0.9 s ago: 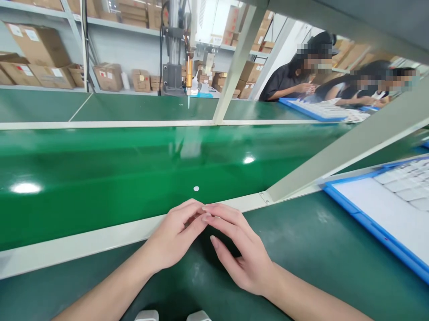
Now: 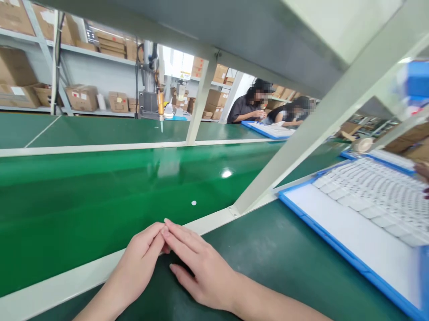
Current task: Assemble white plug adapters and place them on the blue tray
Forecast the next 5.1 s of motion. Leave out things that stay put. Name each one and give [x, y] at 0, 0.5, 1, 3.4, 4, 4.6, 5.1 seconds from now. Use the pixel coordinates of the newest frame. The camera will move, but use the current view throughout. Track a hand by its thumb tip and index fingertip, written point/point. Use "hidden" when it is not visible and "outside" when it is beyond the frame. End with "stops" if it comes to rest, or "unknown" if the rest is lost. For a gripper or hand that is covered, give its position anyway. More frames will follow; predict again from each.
white adapter housing with circuit board: hidden hidden hidden [173, 318] [183, 303] [185, 275] [180, 278]
white two-pin plug cap: hidden hidden hidden hidden [187, 249] [191, 268] [188, 271]
white adapter housing with circuit board: hidden hidden outside [128, 318] stops

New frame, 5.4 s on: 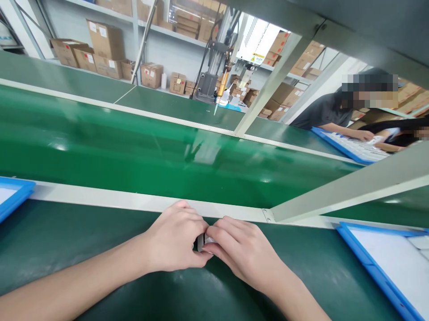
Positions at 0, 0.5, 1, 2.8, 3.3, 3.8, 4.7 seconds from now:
white adapter housing with circuit board: [202, 243] [203, 242] [205, 242] hidden hidden hidden outside
white two-pin plug cap: [209, 241] [211, 238] [216, 245] hidden hidden hidden outside
white two-pin plug cap: hidden hidden hidden hidden hidden [85, 242] [250, 220]
empty white adapter housing: hidden hidden hidden hidden [222, 263] [230, 266] [218, 253]
left hand: [209, 248]/[195, 245] [210, 249]/[197, 245] [216, 259]/[205, 244] outside unknown
right hand: [206, 243]/[210, 244] [212, 238]/[216, 250] [216, 242]/[216, 249] unknown

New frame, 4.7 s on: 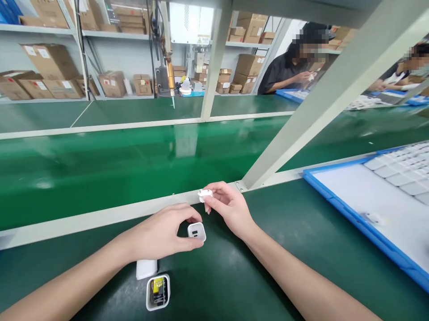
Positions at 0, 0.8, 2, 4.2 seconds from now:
white two-pin plug cap: [205, 194] [204, 203] [211, 203] [209, 212]
empty white adapter housing: [196, 233] [195, 233] [205, 245] hidden
left hand: [202, 241]/[202, 228] [196, 244]/[200, 230] [201, 252]/[216, 232] unknown
right hand: [204, 197]/[205, 193] [205, 208]/[204, 200] [205, 212]/[203, 198] [206, 239]/[200, 208]

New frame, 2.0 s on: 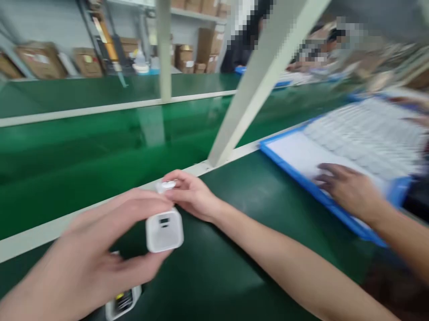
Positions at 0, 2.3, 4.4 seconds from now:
white two-pin plug cap: [166, 186] [163, 196] [168, 200]
empty white adapter housing: [164, 231] hidden [206, 244]
right hand: [163, 197]/[162, 183] [170, 223]/[163, 193] unknown

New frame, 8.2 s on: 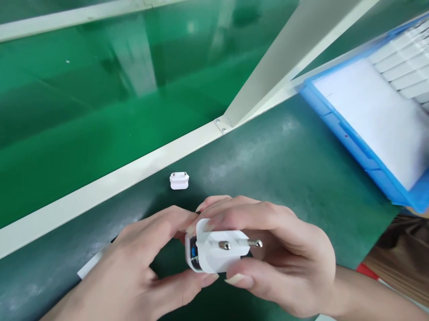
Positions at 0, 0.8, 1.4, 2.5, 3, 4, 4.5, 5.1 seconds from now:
white adapter housing with circuit board: [196, 251] [192, 245] [189, 241] [205, 312] hidden [183, 240] [193, 235] [191, 237]
white two-pin plug cap: [221, 247] [217, 249] [212, 241] [206, 272] hidden [187, 246] [219, 246] [189, 242]
left hand: [203, 262]/[206, 236] [195, 252]/[204, 231] [189, 242]/[201, 224] [225, 312]/[226, 258] unknown
right hand: [232, 284]/[213, 232] [228, 270]/[204, 240] [208, 247]/[203, 236] unknown

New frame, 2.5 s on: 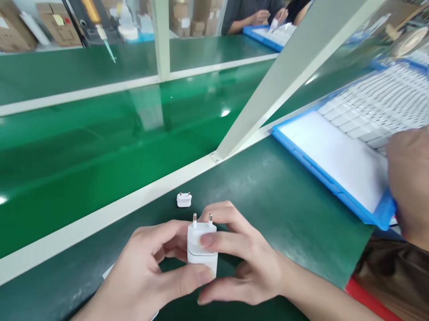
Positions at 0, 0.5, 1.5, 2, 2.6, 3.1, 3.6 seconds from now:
white adapter housing with circuit board: [202, 264] [207, 308] [186, 245] [194, 244] [191, 246] [192, 247] [174, 272]
white two-pin plug cap: [202, 237] [213, 279] [189, 246] [211, 234] [191, 245] [190, 247] [191, 268]
left hand: [214, 268]/[215, 242] outside/[228, 288] [189, 248]/[186, 251] [191, 250]/[190, 246] [186, 247]/[184, 249] [191, 247]/[184, 249] [197, 282]/[193, 267]
right hand: [208, 301]/[203, 246] outside/[210, 310] [189, 247]/[187, 249] [210, 246]/[202, 223] [190, 248]/[186, 246] [189, 247]/[185, 250] [187, 273]/[194, 256]

